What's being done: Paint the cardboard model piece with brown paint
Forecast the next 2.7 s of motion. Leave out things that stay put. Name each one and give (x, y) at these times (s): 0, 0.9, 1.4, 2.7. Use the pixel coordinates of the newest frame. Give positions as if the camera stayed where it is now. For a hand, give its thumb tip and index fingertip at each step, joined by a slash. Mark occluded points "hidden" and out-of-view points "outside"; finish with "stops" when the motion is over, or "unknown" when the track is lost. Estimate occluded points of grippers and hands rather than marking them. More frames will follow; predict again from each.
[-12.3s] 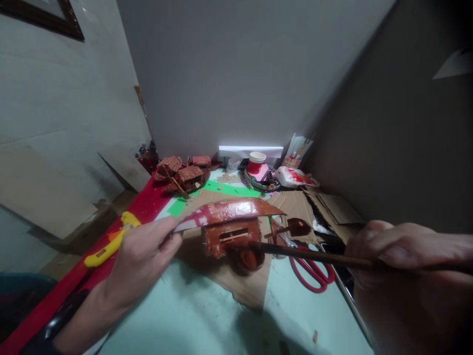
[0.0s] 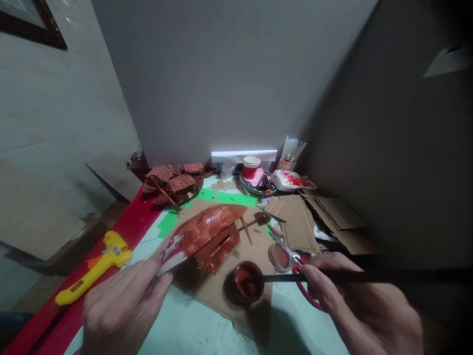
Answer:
cardboard model boat: (208, 237) (208, 235) (217, 245) (219, 250)
long black paintbrush: hidden (331, 249) (347, 276) (352, 287)
left hand: (161, 266)/(167, 263) (158, 265)/(167, 269) (163, 268)/(169, 284) (168, 279)/(166, 293)

